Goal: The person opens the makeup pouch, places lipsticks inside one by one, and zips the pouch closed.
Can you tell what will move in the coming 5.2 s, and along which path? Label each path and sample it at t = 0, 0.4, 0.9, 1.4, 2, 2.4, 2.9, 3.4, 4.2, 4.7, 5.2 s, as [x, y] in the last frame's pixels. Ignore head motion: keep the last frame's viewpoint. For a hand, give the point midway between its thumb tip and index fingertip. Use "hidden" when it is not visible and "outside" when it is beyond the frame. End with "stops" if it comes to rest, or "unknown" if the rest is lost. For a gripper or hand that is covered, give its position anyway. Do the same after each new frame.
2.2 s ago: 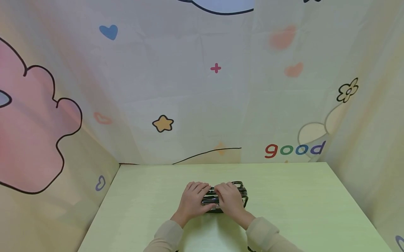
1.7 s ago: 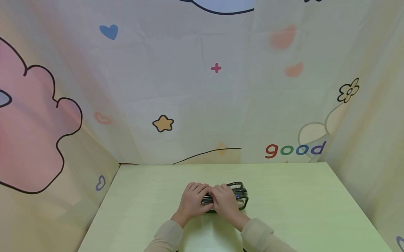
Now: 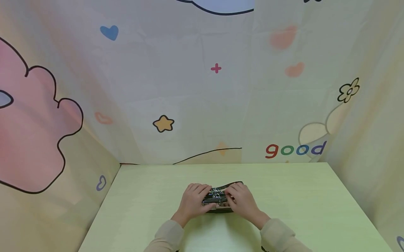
right hand: [227, 190] [229, 189] [230, 186] [231, 186] stops

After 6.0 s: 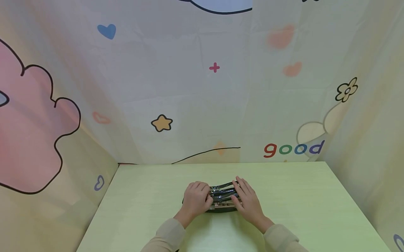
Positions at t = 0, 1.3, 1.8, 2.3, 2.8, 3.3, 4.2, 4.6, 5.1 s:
left hand: [210, 189] [207, 186] [204, 186] [201, 187] [196, 186] [192, 185] [191, 185] [189, 185] [186, 186]

